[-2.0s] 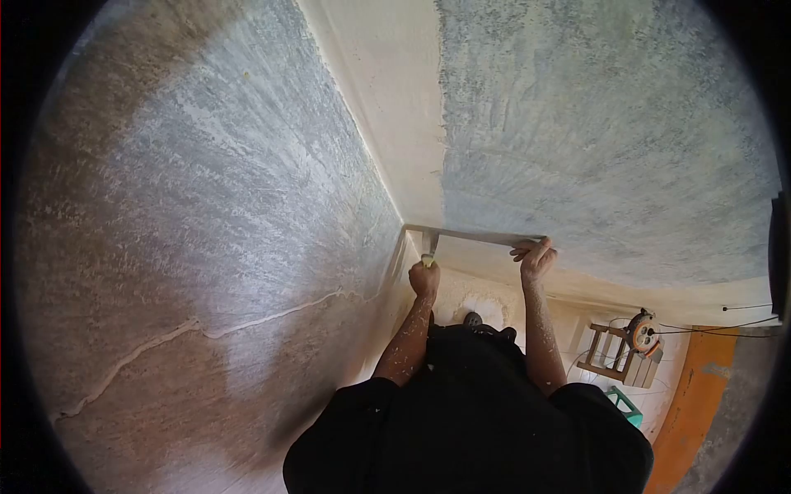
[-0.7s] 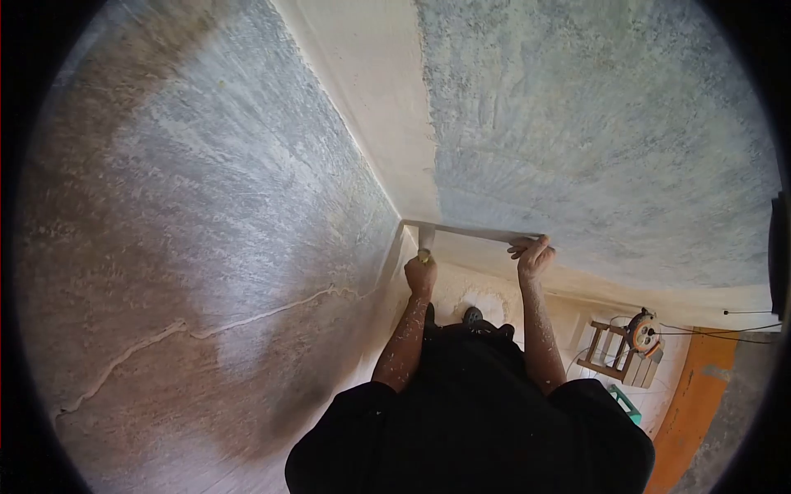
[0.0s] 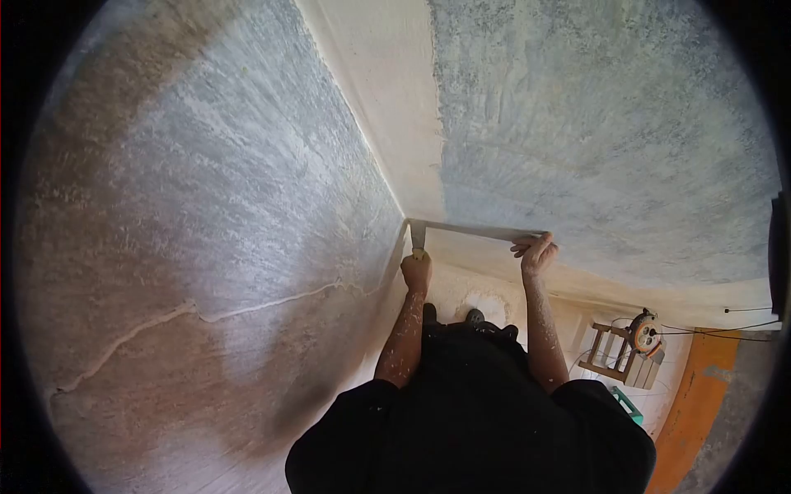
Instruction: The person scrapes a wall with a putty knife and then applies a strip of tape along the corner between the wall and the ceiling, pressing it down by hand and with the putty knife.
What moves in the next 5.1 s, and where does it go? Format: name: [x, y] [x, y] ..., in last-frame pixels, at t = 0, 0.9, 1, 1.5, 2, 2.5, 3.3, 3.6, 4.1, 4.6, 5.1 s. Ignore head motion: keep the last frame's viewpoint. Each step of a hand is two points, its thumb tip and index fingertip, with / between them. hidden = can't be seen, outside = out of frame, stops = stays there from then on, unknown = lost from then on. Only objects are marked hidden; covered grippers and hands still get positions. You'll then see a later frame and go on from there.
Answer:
putty knife with yellow handle: [418, 245] [421, 245] [420, 246] [419, 245] [421, 245] [425, 252] [429, 253] [434, 244] [447, 230] [433, 245] [423, 242]
left hand: [424, 252]/[422, 261] [425, 254]/[424, 261] [424, 256]/[424, 264] [424, 254]/[421, 262] [424, 253]/[422, 261] [427, 262]/[423, 268] [431, 265]/[428, 269] [438, 252]/[436, 257] [449, 239]/[449, 247] [436, 254]/[434, 262] [427, 249]/[425, 258]

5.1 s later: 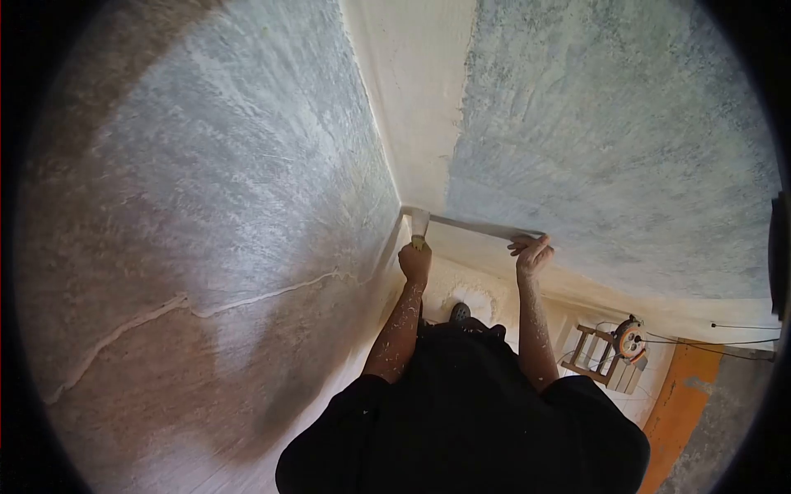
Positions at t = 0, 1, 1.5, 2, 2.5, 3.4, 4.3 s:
putty knife with yellow handle: [419, 233] [412, 239] [420, 215] [416, 238] [412, 239] [414, 237] [416, 225]
left hand: [422, 241]/[420, 250] [416, 249]/[414, 257] [427, 223]/[424, 233] [418, 248]/[416, 255] [417, 251]/[415, 258] [417, 243]/[415, 252] [420, 232]/[418, 237]

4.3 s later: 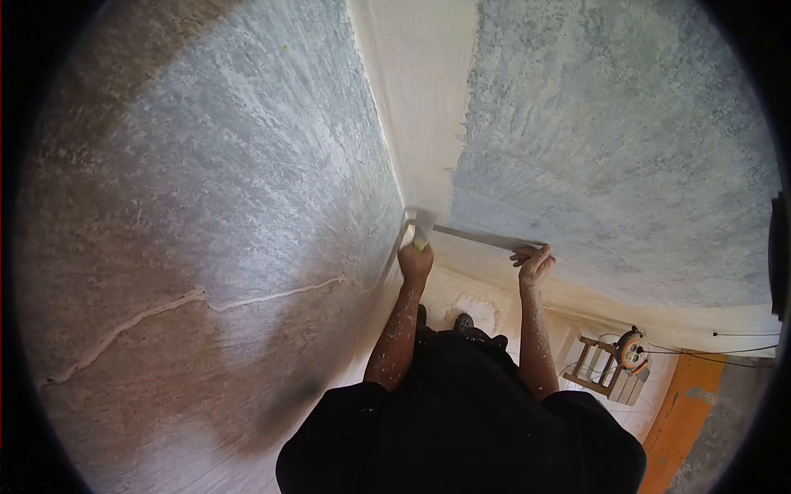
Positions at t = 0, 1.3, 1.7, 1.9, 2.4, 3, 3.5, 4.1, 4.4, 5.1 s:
putty knife with yellow handle: [421, 235] [417, 248] [427, 250] [431, 252] [433, 249] [429, 249] [432, 250] [431, 246] [430, 245] [438, 247]
left hand: [424, 241]/[423, 247] [423, 262]/[418, 266] [426, 260]/[423, 266] [432, 265]/[429, 269] [437, 259]/[434, 267] [434, 259]/[431, 264] [436, 265]/[432, 271] [434, 261]/[431, 267] [435, 260]/[432, 264] [440, 261]/[437, 267]

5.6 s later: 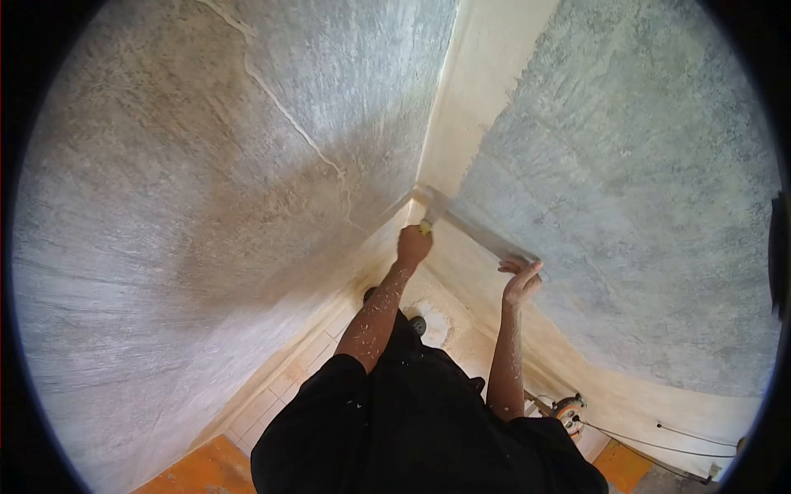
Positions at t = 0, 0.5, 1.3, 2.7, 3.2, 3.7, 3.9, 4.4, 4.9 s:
putty knife with yellow handle: [430, 219] [427, 218] [420, 213] [415, 217] [414, 215] stops
left hand: [429, 232]/[425, 237] [424, 229]/[418, 234] [421, 221]/[417, 226] [412, 228]/[407, 234] [413, 223]/[408, 229] [413, 224]/[408, 230] [415, 222]/[410, 228] stops

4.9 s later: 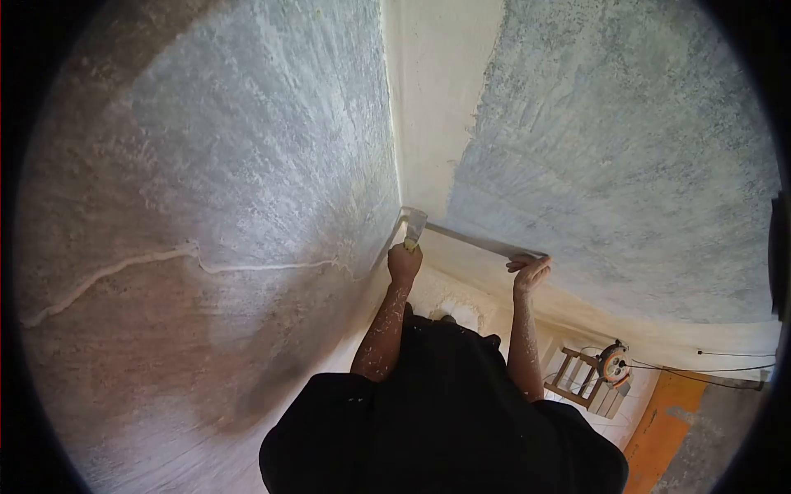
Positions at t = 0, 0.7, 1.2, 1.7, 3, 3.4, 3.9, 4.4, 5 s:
putty knife with yellow handle: [413, 236] [415, 243] [413, 241] [416, 241] [426, 241] [433, 246] [437, 246] [437, 251] [427, 246]
left hand: [415, 244]/[413, 251] [418, 247]/[414, 253] [415, 250]/[411, 254] [417, 252]/[413, 256] [437, 251]/[421, 254] [424, 252]/[408, 242] [403, 260]/[399, 255] [402, 263]/[399, 259] [402, 270]/[400, 271]
right hand: [548, 256]/[514, 261] [548, 257]/[514, 260] [549, 259]/[513, 263] [549, 258]/[515, 262] [410, 265]/[414, 255] [417, 259]/[420, 267] [423, 260]/[426, 270] [421, 263]/[425, 274] [413, 261]/[418, 273]

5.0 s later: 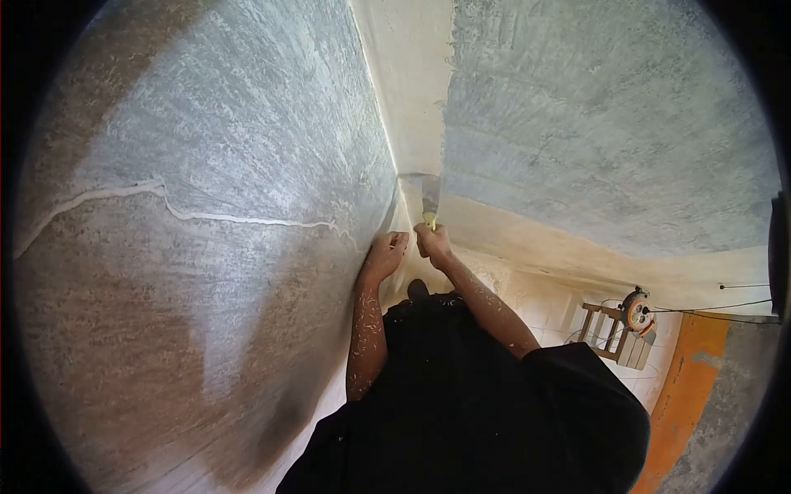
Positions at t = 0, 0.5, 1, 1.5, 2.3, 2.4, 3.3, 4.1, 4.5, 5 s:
left hand: [407, 237]/[406, 239] [408, 238]/[405, 240] [405, 240]/[403, 244] [404, 239]/[402, 243] [406, 239]/[405, 242] [406, 239]/[405, 242] [403, 247]/[406, 256] [404, 246]/[405, 256] [404, 244]/[406, 253] [405, 243]/[405, 250]

